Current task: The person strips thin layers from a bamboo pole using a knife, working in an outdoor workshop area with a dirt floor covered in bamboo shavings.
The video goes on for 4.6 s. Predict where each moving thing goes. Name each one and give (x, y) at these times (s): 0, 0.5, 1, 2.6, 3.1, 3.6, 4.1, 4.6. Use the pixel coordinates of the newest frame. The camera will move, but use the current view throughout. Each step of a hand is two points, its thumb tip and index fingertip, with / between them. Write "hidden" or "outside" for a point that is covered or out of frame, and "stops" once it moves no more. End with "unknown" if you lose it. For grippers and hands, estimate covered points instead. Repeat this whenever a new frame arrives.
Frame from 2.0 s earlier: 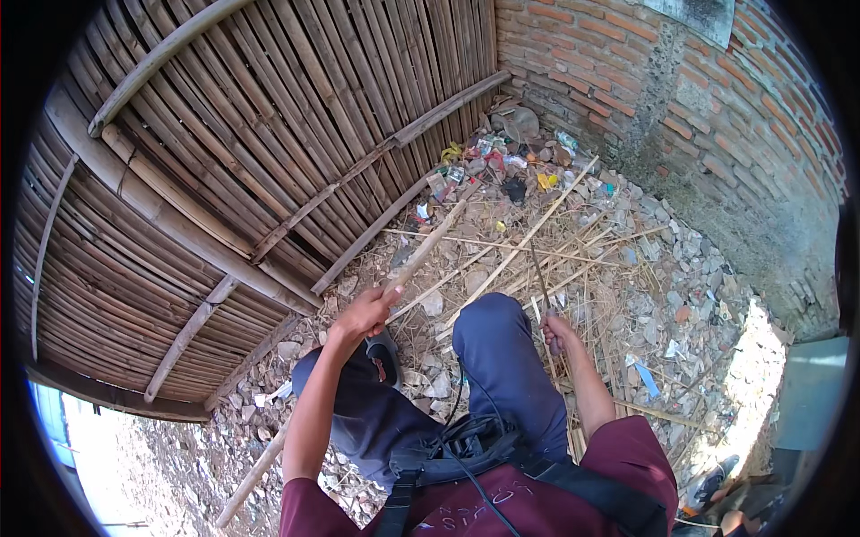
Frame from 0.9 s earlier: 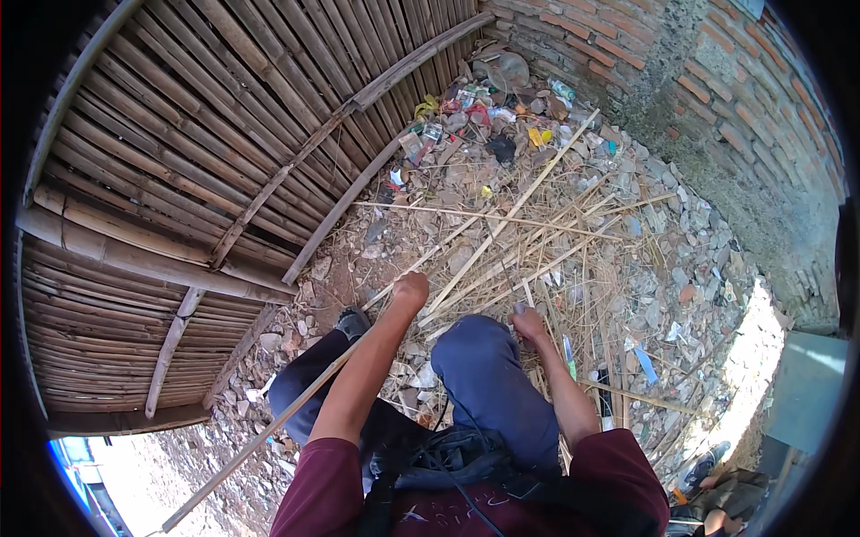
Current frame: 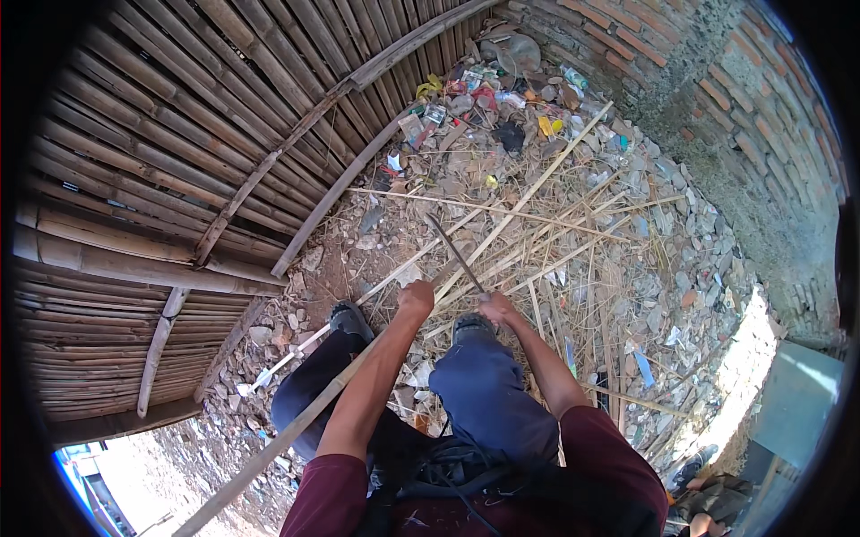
long split bamboo strip: (343, 380) (344, 383) (342, 385) (346, 385) (346, 383) (350, 386) (356, 381) (352, 395)
long steel knife (machete): (462, 262) (465, 261) (454, 262) (467, 222) (456, 261) (460, 230) (459, 248) (450, 259)
right hand: (482, 300)/(487, 302) (470, 294)/(477, 294) (469, 295)/(475, 295) (464, 259)/(477, 264) (470, 300)/(477, 304) (465, 284)/(471, 289) (471, 296)/(478, 298) (475, 303)/(478, 305)

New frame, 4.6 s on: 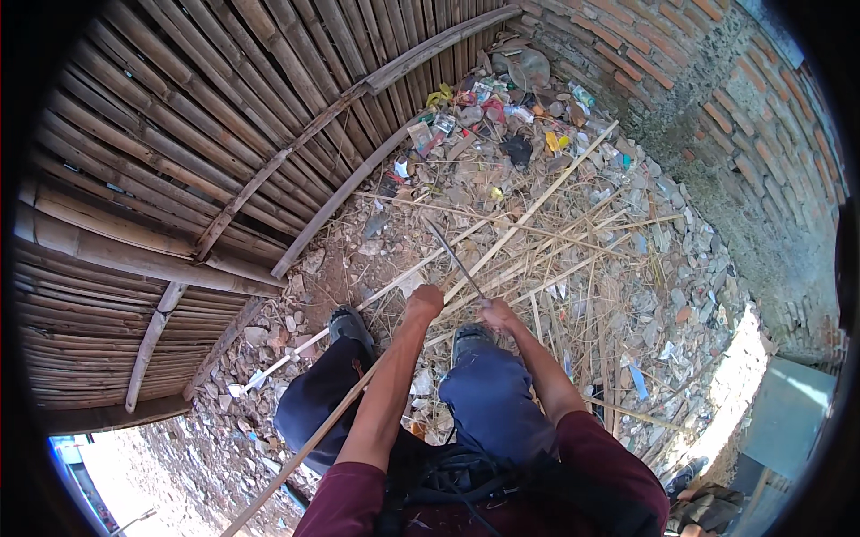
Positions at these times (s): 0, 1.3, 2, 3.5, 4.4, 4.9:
long split bamboo strip: (353, 393) (359, 392) (367, 396) (367, 392) (359, 396) (342, 376)
long steel knife (machete): (462, 267) (473, 264) (487, 190) (475, 273) (469, 277) (504, 289)
left hand: (445, 292)/(438, 298) (448, 296)/(439, 297) (440, 298)/(438, 299) (447, 297)/(441, 295) (441, 302)/(434, 299) (438, 286)/(418, 297)
right hand: (483, 312)/(486, 315) (497, 299)/(502, 299) (482, 270)/(483, 272) (486, 308)/(489, 309) (482, 318)/(486, 321) (516, 328)/(525, 328)

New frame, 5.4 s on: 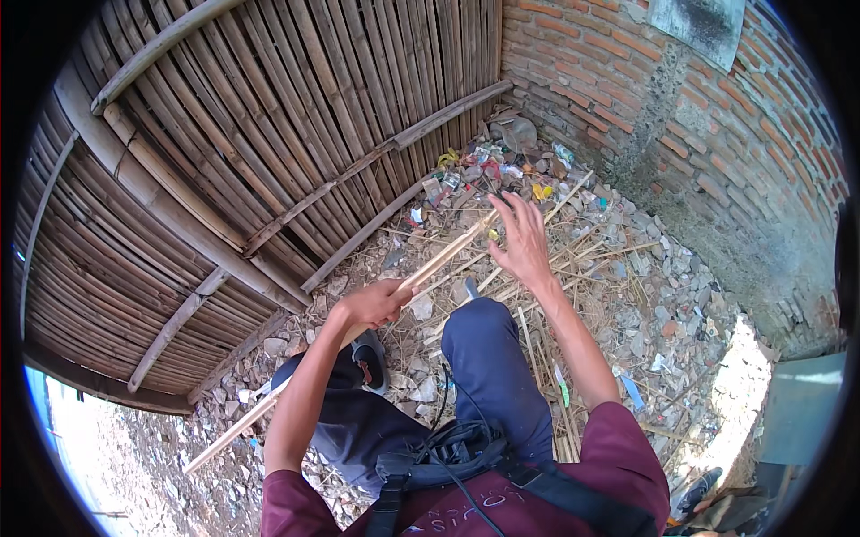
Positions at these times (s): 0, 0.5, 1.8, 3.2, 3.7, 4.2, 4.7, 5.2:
long split bamboo strip: (347, 336) (335, 344) (345, 329) (324, 323) (353, 334) (355, 357) (359, 370) (363, 382)
long steel knife (machete): (474, 294) (474, 294) (474, 294) (474, 294) (489, 317) (492, 312) (507, 298) (469, 296)
left hand: (418, 288)/(402, 306) (387, 320)/(373, 319) (397, 343)/(380, 308) (353, 300)/(338, 302) (411, 299)/(399, 306) (422, 309)/(409, 318) (428, 308)/(417, 319) (430, 316)/(421, 325)
right hand: (497, 242)/(498, 204) (490, 264)/(490, 253) (533, 303)/(528, 297) (524, 278)/(528, 260) (507, 351)/(515, 343) (504, 350)/(510, 353) (527, 342)/(529, 346) (484, 327)/(488, 325)

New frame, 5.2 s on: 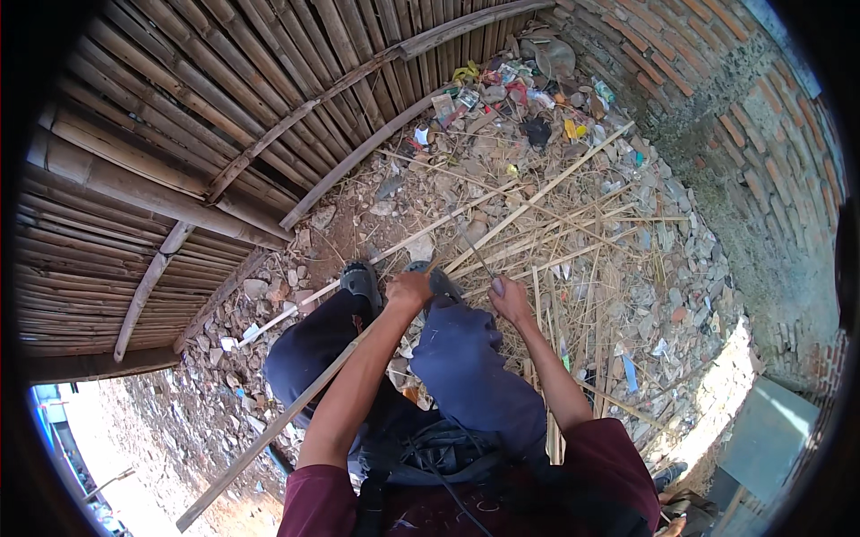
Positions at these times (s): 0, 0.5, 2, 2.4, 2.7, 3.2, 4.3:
long steel knife (machete): (480, 259) (477, 244) (467, 248) (466, 222) (469, 190) (475, 211) (474, 238)
right hand: (491, 290)/(496, 286) (488, 273)/(496, 274) (482, 287)/(485, 291) (488, 265)/(496, 266) (479, 255)/(485, 264) (489, 252)/(497, 254) (486, 271)/(492, 274)

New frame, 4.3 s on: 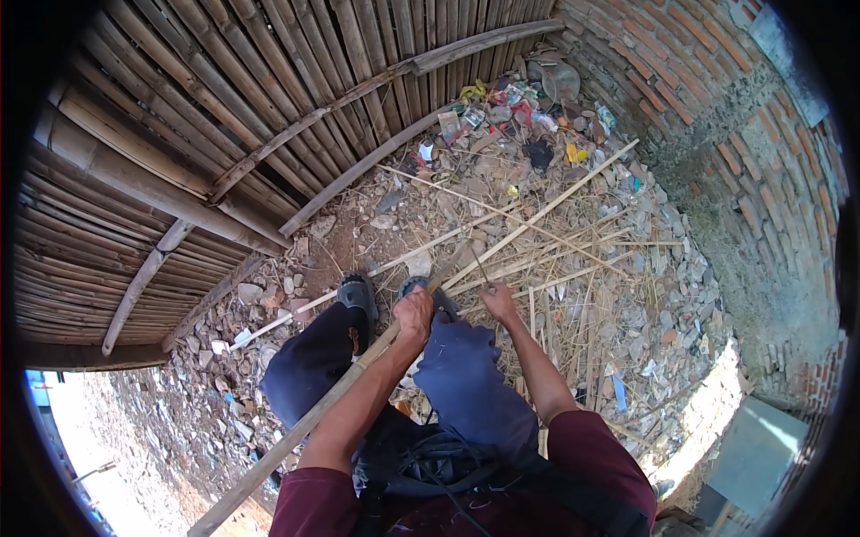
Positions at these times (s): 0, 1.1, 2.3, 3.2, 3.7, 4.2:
long steel knife (machete): (476, 258) (484, 183) (492, 217) (484, 215) (482, 249) (476, 228)
right hand: (483, 290)/(488, 292) (481, 255)/(485, 258) (487, 260)/(493, 262) (483, 258)/(490, 257) (489, 296)/(495, 295) (484, 288)/(487, 295)

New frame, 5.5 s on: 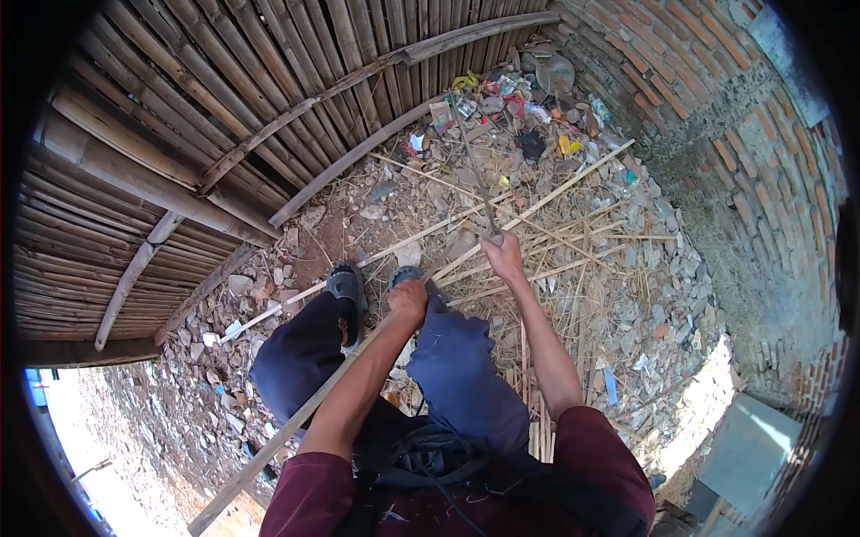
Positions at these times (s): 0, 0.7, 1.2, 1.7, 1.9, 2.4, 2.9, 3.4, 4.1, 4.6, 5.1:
long split bamboo strip: (348, 364) (350, 367) (319, 346) (312, 331) (329, 357) (342, 384) (327, 367) (311, 346) (300, 318) (330, 342) (341, 349)
long steel knife (machete): (478, 181) (474, 266) (501, 295) hidden hidden hidden hidden hidden hidden hidden hidden
left hand: (418, 288)/(416, 292) (413, 296)/(411, 300) (401, 291)/(400, 289) (397, 306)/(371, 309) (405, 344)/(358, 357) (387, 366)/(353, 380) (394, 359)/(355, 353) (393, 337)/(373, 324) (394, 331)/(369, 324) (411, 359)/(374, 335) (373, 360)/(351, 341)
right hand: (483, 249)/(488, 249) (480, 304)/(487, 309) (509, 339)/(516, 336) (571, 245)/(570, 226) (633, 206)/(590, 184) (676, 208)/(680, 186) (669, 239)/(665, 199) (569, 257)/(592, 271) (558, 282)/(555, 307) (568, 327)/(577, 315) (577, 302)/(572, 288)

